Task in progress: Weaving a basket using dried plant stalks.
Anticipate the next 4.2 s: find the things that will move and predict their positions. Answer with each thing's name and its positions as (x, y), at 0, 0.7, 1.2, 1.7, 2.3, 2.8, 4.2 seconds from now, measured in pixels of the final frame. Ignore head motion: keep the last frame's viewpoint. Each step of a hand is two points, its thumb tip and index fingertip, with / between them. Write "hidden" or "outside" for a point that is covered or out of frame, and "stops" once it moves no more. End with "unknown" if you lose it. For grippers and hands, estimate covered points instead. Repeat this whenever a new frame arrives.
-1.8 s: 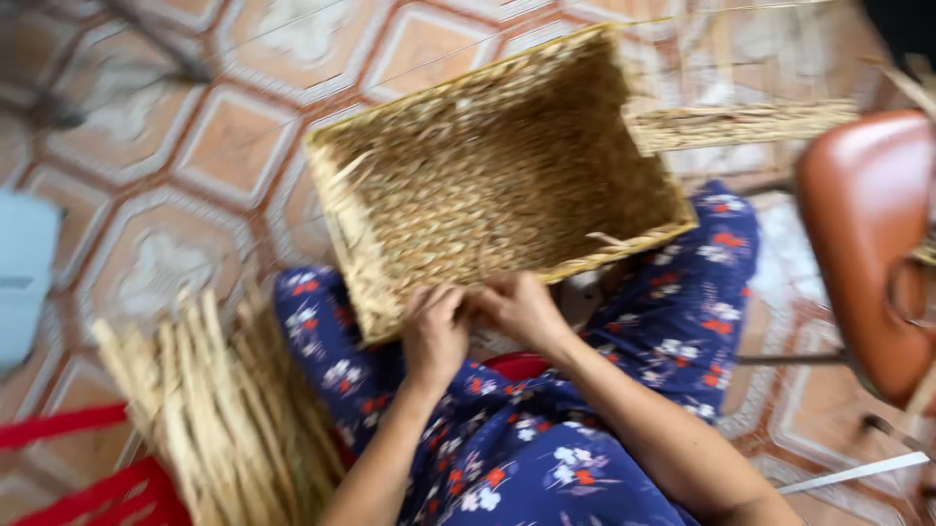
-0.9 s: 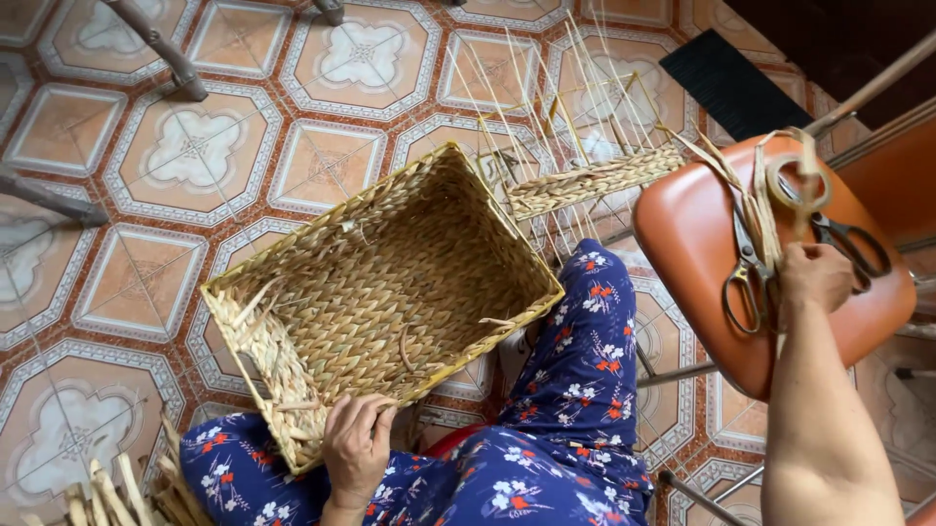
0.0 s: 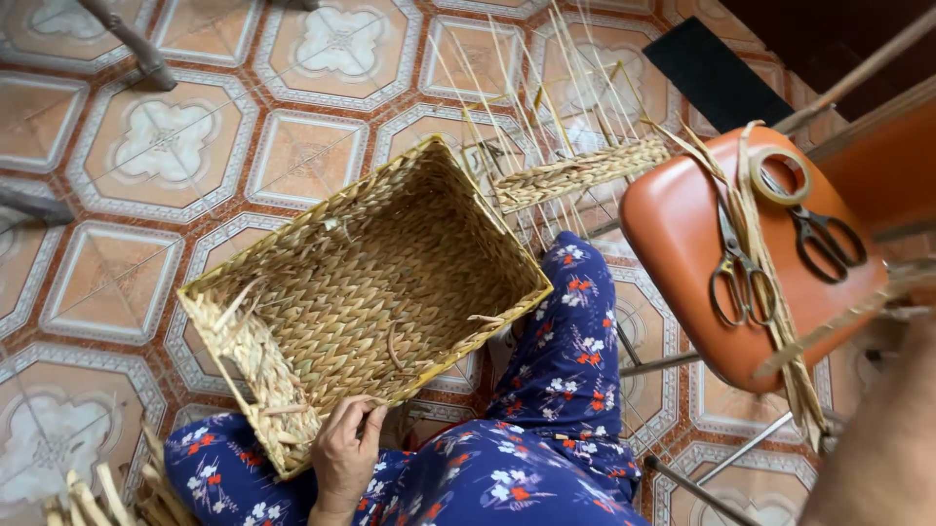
rectangular woven basket: (366, 304) (295, 369) (295, 369) (295, 369) (329, 356) (334, 354) (341, 337)
long flat dried stalk: (851, 314) (409, 376) (472, 394) (419, 400) (434, 419) (425, 409) (469, 414)
left hand: (382, 404)/(375, 404) (434, 388)/(440, 375) (353, 372)/(362, 363) (399, 395)/(400, 383) (387, 435)/(388, 432) (384, 435)/(392, 417) (388, 395)/(382, 399)
right hand: (911, 271)/(898, 264) (455, 407)/(457, 398) (557, 415)/(567, 427) (439, 401)/(438, 391) (446, 417)/(449, 404) (435, 412)/(438, 402) (504, 438)/(496, 402)

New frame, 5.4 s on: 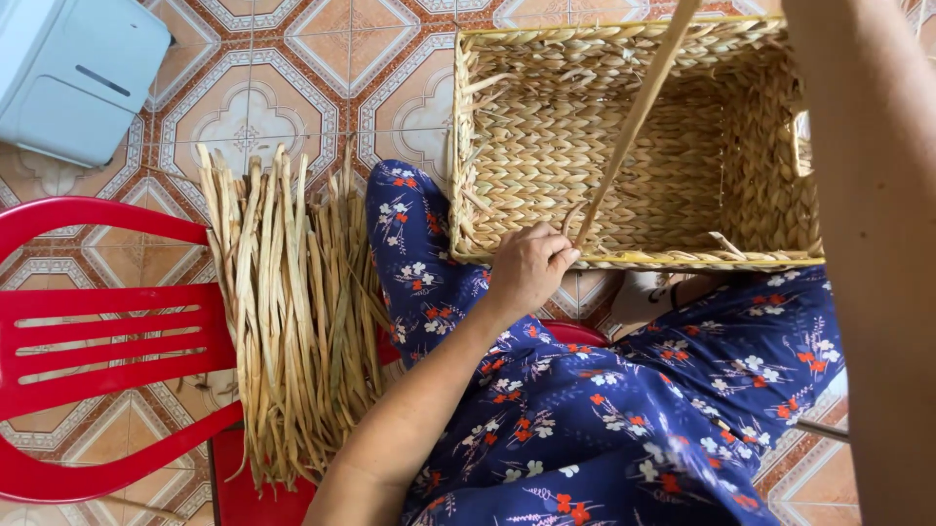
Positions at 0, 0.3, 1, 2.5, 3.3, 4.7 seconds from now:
long flat dried stalk: (641, 110) (615, 112) (693, 103) (642, 104) (598, 144) (579, 202)

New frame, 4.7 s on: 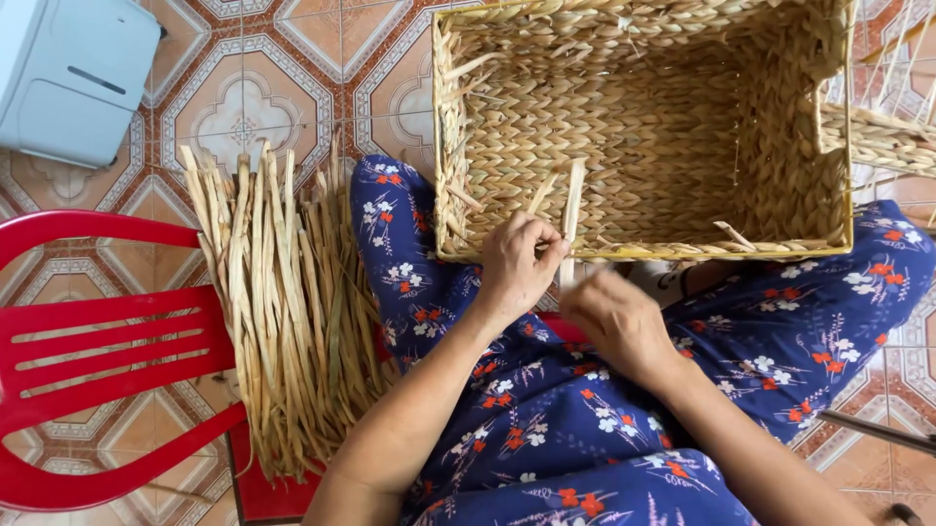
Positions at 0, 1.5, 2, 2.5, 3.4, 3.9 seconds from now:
long flat dried stalk: (575, 187) (711, 217) (620, 89) (711, 100) (657, 114) (645, 105)
left hand: (566, 243)/(551, 243) (562, 252)/(572, 243) (573, 240)/(562, 247) (575, 247)/(569, 253) (593, 251)/(579, 248) (579, 242)/(572, 255)
right hand: (570, 318)/(572, 309) (918, 215)/(855, 211) unknown

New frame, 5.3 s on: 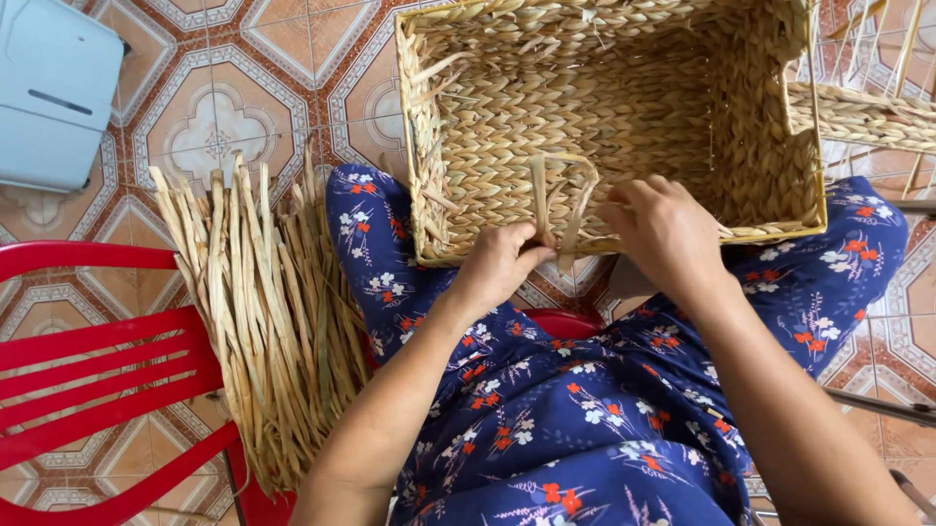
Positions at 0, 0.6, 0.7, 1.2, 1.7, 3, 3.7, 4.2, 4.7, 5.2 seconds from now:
long flat dried stalk: (563, 164) (605, 377) (626, 390) (649, 388) (674, 393) (678, 96) (632, 88) (613, 109) (578, 200) (657, 389)
right hand: (605, 210)/(617, 199) (717, 505)/(699, 501) (731, 459)/(697, 449) (675, 419)/(667, 406) (728, 443)/(710, 429) outside (592, 167)/(586, 174) (570, 195)/(573, 204) (580, 273)/(576, 249) (684, 395)/(670, 380)

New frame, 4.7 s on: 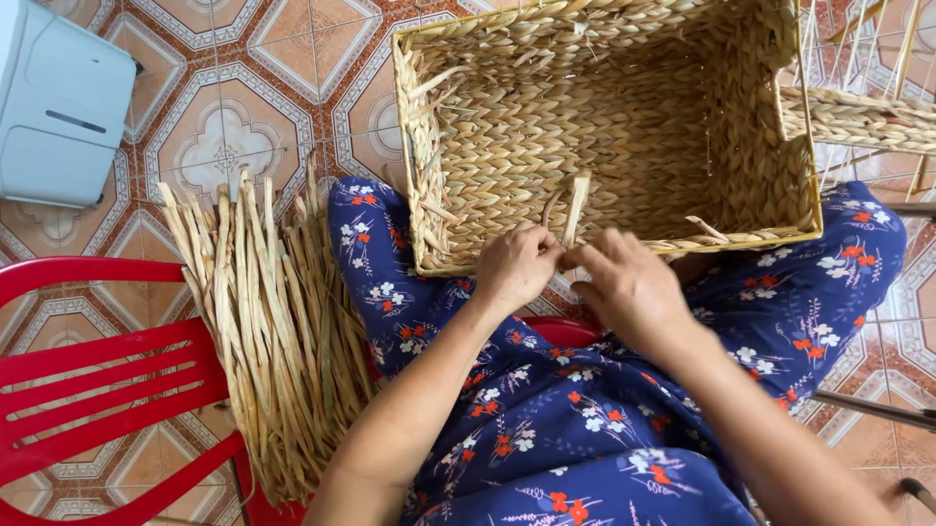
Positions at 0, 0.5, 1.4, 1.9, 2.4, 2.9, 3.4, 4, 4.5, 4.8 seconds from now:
long flat dried stalk: (578, 202) (660, 389) (736, 349) (759, 260) (602, 96) (644, 88) (616, 90) (593, 101) (560, 184) (566, 201)
left hand: (558, 248)/(553, 250) (559, 251)/(548, 255) (559, 251)/(547, 243) (561, 265)/(565, 256) (562, 250)/(556, 252) (581, 258)/(569, 250) (579, 256)/(562, 239) (567, 261)/(558, 256) (562, 250)/(550, 253) (565, 249)/(553, 252)
right hand: (580, 275)/(577, 251) (687, 396)/(672, 380) (696, 336)/(672, 322) (695, 278)/(688, 271) unknown

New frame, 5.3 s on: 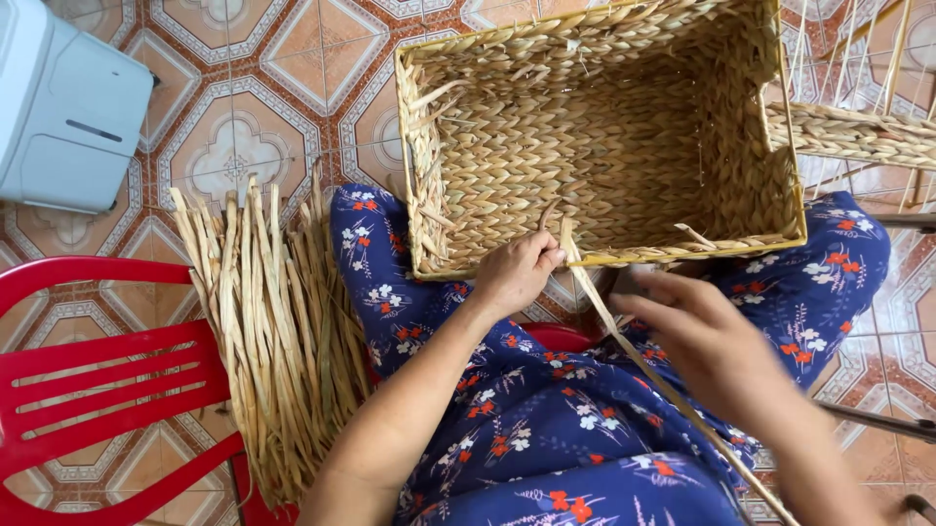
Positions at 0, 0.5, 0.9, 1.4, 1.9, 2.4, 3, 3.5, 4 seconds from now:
long flat dried stalk: (658, 383) (632, 394) (724, 366) (728, 338) (636, 101) (640, 109) (599, 128) (574, 209) (664, 354)
left hand: (562, 252)/(550, 254) (559, 250)/(549, 256) (557, 253)/(545, 255) (581, 273)/(581, 255) (570, 252)/(562, 258) (564, 256)/(557, 255) (569, 266)/(554, 252) (570, 254)/(557, 254) (570, 259)/(556, 260)
right hand: (638, 367)/(619, 350) (586, 320)/(570, 291) (697, 365)/(675, 356) (665, 329)/(652, 322) (664, 43)/(645, 34) (661, 80)/(641, 104) (612, 110)/(603, 135) (613, 234)/(606, 219) (749, 399)/(737, 387)

